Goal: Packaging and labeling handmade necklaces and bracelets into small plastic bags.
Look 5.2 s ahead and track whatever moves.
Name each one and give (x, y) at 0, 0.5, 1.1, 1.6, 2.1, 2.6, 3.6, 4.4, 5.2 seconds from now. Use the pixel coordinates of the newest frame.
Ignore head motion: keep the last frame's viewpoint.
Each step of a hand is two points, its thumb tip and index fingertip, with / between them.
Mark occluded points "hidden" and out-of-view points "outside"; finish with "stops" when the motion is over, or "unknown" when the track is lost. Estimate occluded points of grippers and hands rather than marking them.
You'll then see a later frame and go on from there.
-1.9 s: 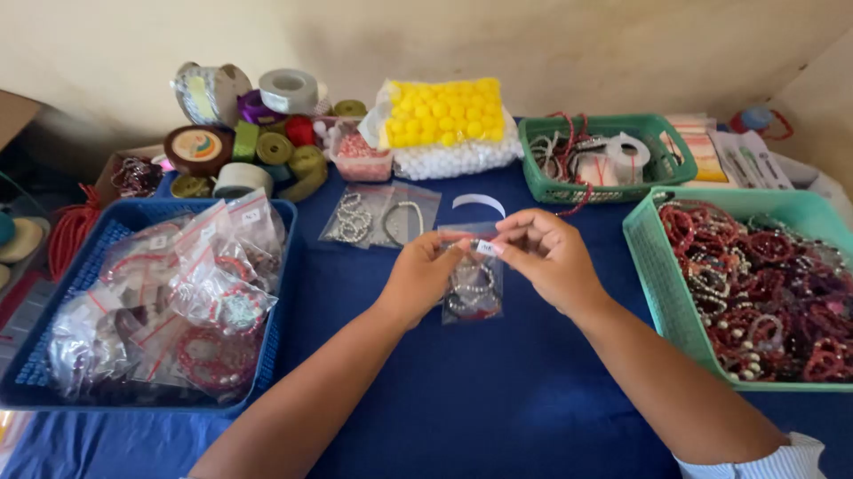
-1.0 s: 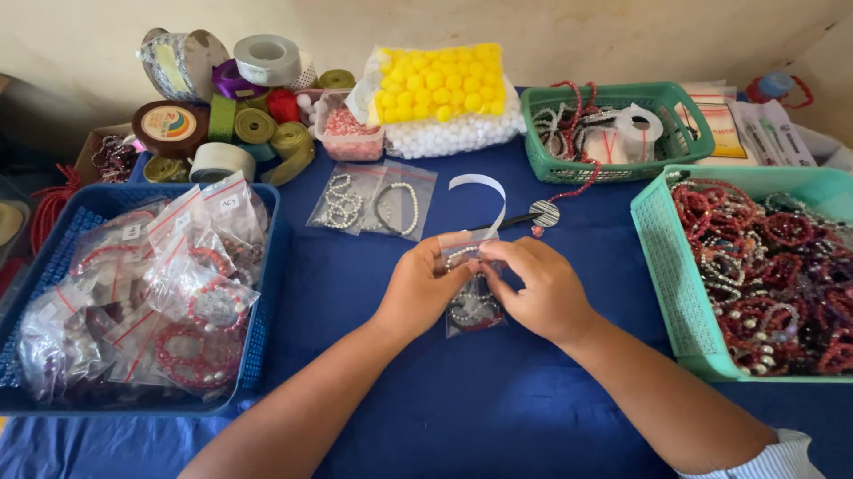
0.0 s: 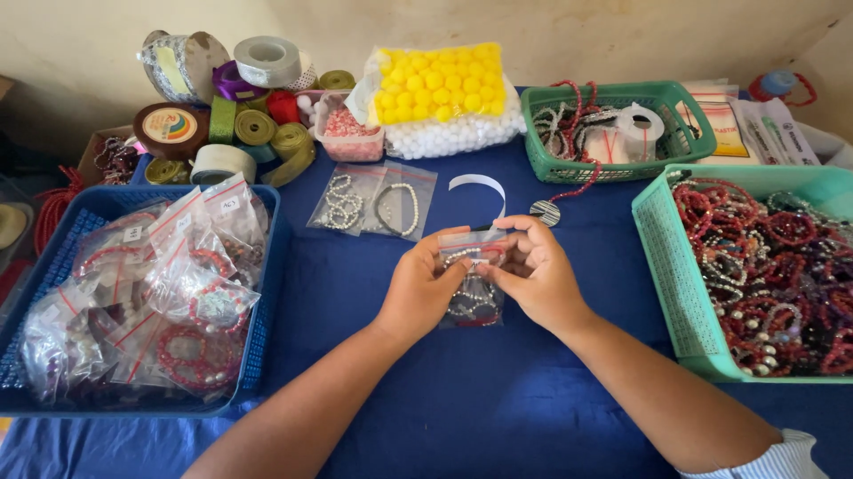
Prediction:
zip bag with silver, black and red bracelets: (472, 281) (473, 279) (477, 270) (396, 232) (204, 249) stops
white label roll with trailing strip: (488, 184) (488, 184) (488, 184) (488, 184) (488, 184) (488, 184) (454, 259) (468, 264) (464, 269)
black marker with white cap: (497, 235) (497, 235) (497, 235) (497, 235) (497, 235) (497, 235) (497, 235) (528, 285) (556, 231)
small white handwritten label: (478, 263) (477, 263) (482, 252) (398, 206) hidden hidden (183, 226) stops
left hand: (469, 261)/(470, 233) (471, 270)/(467, 229) (475, 268)/(475, 241) (384, 246)/(346, 195) (135, 255)/outside (402, 267)/(340, 199) (467, 267)/(462, 264) (472, 267)/(468, 265) (469, 277)/(470, 264)
right hand: (483, 270)/(495, 226) (488, 268)/(499, 225) (499, 248)/(510, 218) (419, 225)/(428, 211) (270, 224)/(263, 188) (456, 234)/(449, 213) (519, 232)/(515, 220) (491, 262)/(498, 254) (511, 230)/(502, 230)

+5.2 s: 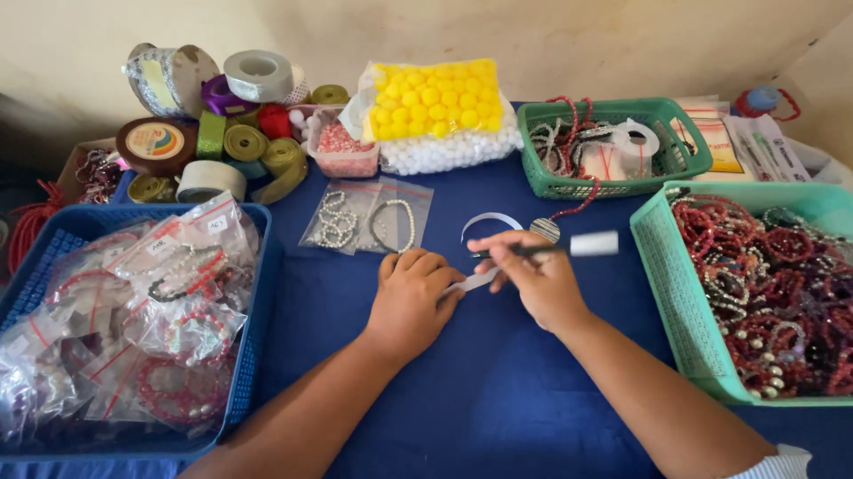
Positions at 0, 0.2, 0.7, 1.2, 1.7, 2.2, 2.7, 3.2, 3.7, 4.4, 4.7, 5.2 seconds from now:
white label roll with trailing strip: (453, 286) (449, 291) (449, 292) (447, 293) (448, 292) (454, 288) (469, 271) (475, 262) (465, 266) (471, 269) (464, 269) (416, 287)
black marker with white cap: (546, 247) (546, 251) (535, 257) (536, 253) (539, 252) (532, 299) (544, 326) stops
small white handwritten label: hidden hidden (474, 282) (476, 280) (478, 279) (477, 278) (485, 264) hidden hidden (493, 258) (484, 255) (411, 208)
left hand: (458, 296)/(459, 282) (461, 294)/(458, 285) (460, 294)/(459, 284) (460, 293)/(457, 284) (461, 292)/(459, 285) (459, 293)/(458, 282) (472, 273)/(465, 271) (470, 270)/(474, 266) (463, 267)/(470, 262) (475, 271)/(468, 262) (485, 263)/(481, 257) (406, 221)/(403, 215)
right hand: (500, 247)/(492, 247) (493, 260)/(496, 255) (487, 274)/(489, 273) (488, 270)/(493, 274) (491, 267)/(498, 271) (539, 246)/(526, 245) (496, 280)/(497, 261) (478, 276)/(484, 253) (484, 264)/(487, 244) (497, 261)/(500, 234) (488, 267)/(489, 233) (419, 208)/(425, 171)

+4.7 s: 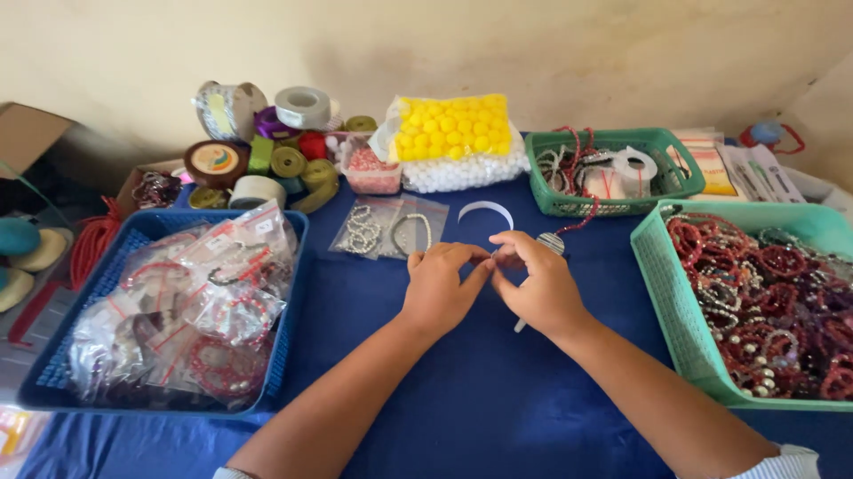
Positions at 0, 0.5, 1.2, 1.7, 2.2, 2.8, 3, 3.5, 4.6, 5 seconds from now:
zip bag with silver bead strands: (360, 228) (360, 228) (380, 221) (420, 234) (491, 276) (488, 286) (488, 288) (489, 297) stops
white label roll with trailing strip: (471, 270) (428, 280) stops
small white handwritten label: (489, 259) (430, 217) (414, 213) (444, 205) (518, 249) (506, 263) (505, 264) (503, 269) stops
left hand: (490, 267)/(487, 262) (423, 229)/(421, 225) (397, 246)/(352, 198) (445, 241)/(395, 185) (497, 273)/(473, 239) (486, 261)/(494, 257) (488, 264)/(496, 258) (496, 271)/(493, 254) (494, 269)/(489, 251) (493, 277)/(492, 250)
right hand: (492, 271)/(494, 240) (435, 220)/(441, 188) (417, 217)/(422, 196) (452, 212)/(461, 187) (522, 268)/(539, 234) (520, 264)/(531, 243) (517, 264)/(528, 245) (513, 267)/(525, 245) (511, 275)/(522, 240) (512, 279)/(523, 239)

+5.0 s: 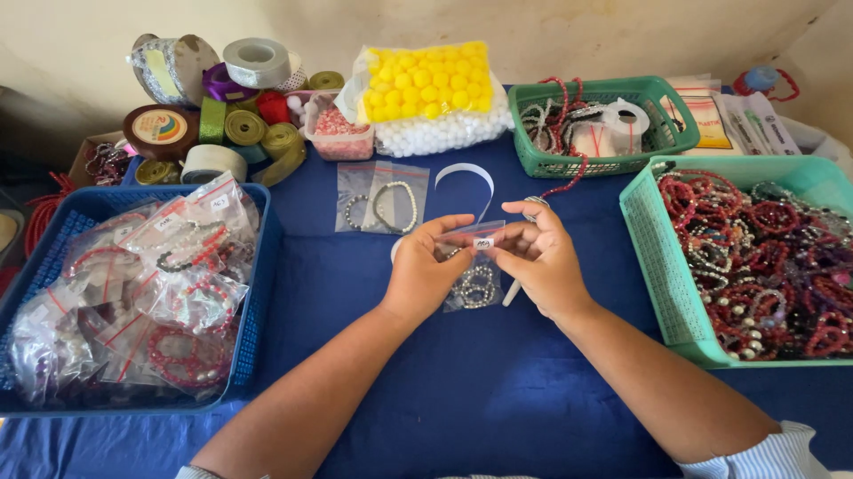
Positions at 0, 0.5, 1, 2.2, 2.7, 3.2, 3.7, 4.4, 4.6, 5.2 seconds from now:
zip bag with silver bead strands: (472, 270) (469, 267) (470, 264) (178, 347) stops
white label roll with trailing strip: (400, 253) (400, 253) (400, 253) (400, 253) (400, 253) (436, 266) (451, 261) (463, 269) stops
black marker with white cap: (517, 283) (517, 283) (517, 283) (517, 283) (517, 283) (515, 270) (513, 271) (517, 271) (523, 270) (546, 230)
small white handwritten label: (484, 243) (480, 242) (477, 238) hidden (147, 347) stops
left hand: (473, 251)/(472, 221) (466, 243)/(466, 219) (471, 251)/(465, 225) (223, 240)/(86, 202) (453, 255)/(429, 206) (454, 273)/(444, 228) (458, 265)/(456, 261) (465, 271)/(459, 268) stops
right hand: (494, 252)/(506, 208) (494, 243)/(503, 207) (491, 244)/(497, 222) (302, 224)/(291, 198) (516, 257)/(492, 243) (546, 260)/(529, 250) (482, 260)/(479, 235) (487, 276)/(492, 262) (495, 269)/(501, 260) (538, 216)/(506, 218)

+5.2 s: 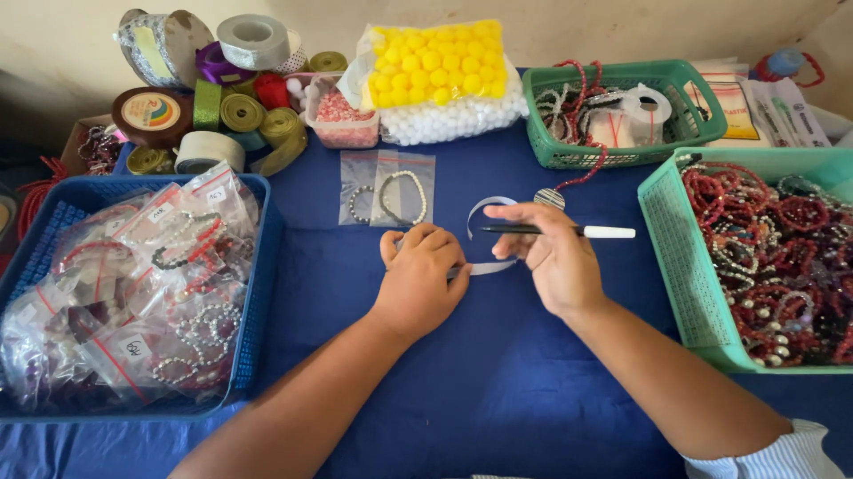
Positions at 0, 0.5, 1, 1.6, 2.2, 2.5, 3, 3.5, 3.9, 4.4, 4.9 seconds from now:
white label roll with trailing strip: (462, 270) (456, 264) (456, 266) (456, 267) (455, 265) (458, 259) (462, 255) (465, 250) (467, 249) (465, 250) (462, 256)
black marker with white cap: (557, 232) (544, 237) (539, 238) (542, 236) (547, 234) (577, 219) (510, 271) (504, 284) stops
small white handwritten label: hidden hidden (477, 262) (478, 262) (481, 260) (478, 254) (478, 253) (474, 248) (479, 245) (485, 242) (489, 249)
left hand: (466, 271)/(458, 268) (461, 266)/(460, 256) (462, 268)/(460, 263) (463, 269)/(461, 264) (463, 268)/(459, 261) (461, 262)/(458, 259) (460, 255)/(457, 256) (460, 254)/(463, 249) (462, 253)/(467, 250) (457, 255)/(470, 244) (479, 263)/(477, 254)
right hand: (545, 213)/(512, 214) (497, 249)/(508, 244) (495, 250)/(506, 248) (497, 247)/(509, 245) (502, 246)/(513, 244) (530, 216)/(536, 209) (543, 252)/(526, 240) (475, 266)/(485, 245) (475, 262)/(484, 243) (488, 249)/(494, 233) (493, 255)/(498, 231)

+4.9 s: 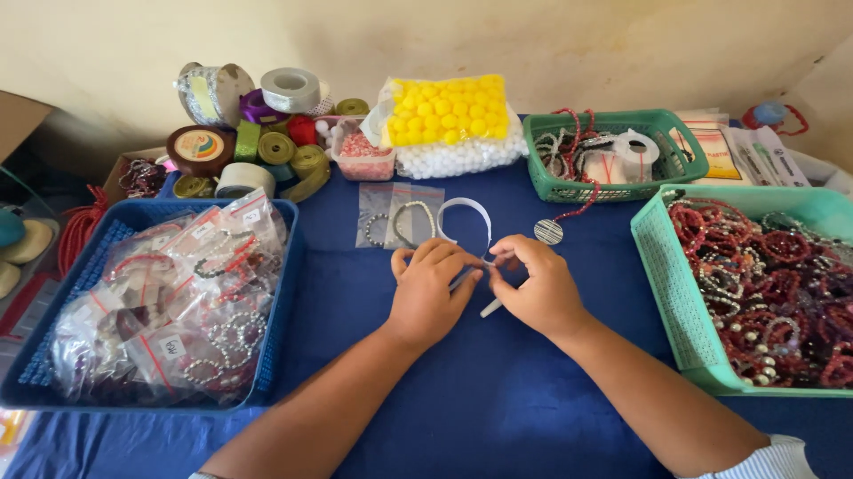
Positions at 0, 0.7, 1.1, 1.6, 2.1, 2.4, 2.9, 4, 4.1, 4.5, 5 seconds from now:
zip bag with white and black bracelet: (414, 218) (414, 218) (414, 218) (419, 227) (433, 220) (453, 245) (465, 267) stops
white label roll with trailing strip: (464, 273) (428, 280) stops
small white handwritten label: (488, 265) (448, 220) (439, 202) (440, 205) (453, 199) (480, 214) (487, 243) (480, 247) stops
left hand: (478, 277)/(476, 269) (442, 232)/(438, 223) (426, 224)/(389, 203) (423, 230)/(395, 200) (440, 202)/(428, 188) (458, 218)/(462, 216) (473, 253)/(481, 247) (467, 243)/(475, 246) (468, 246)/(475, 247) stops
right hand: (491, 271)/(496, 249) (455, 220)/(461, 193) (448, 201)/(455, 180) (447, 204)/(453, 188) (466, 198)/(469, 180) (495, 209)/(498, 189) (496, 240)/(504, 221) (494, 241)/(501, 214) (490, 248)/(499, 216) stops

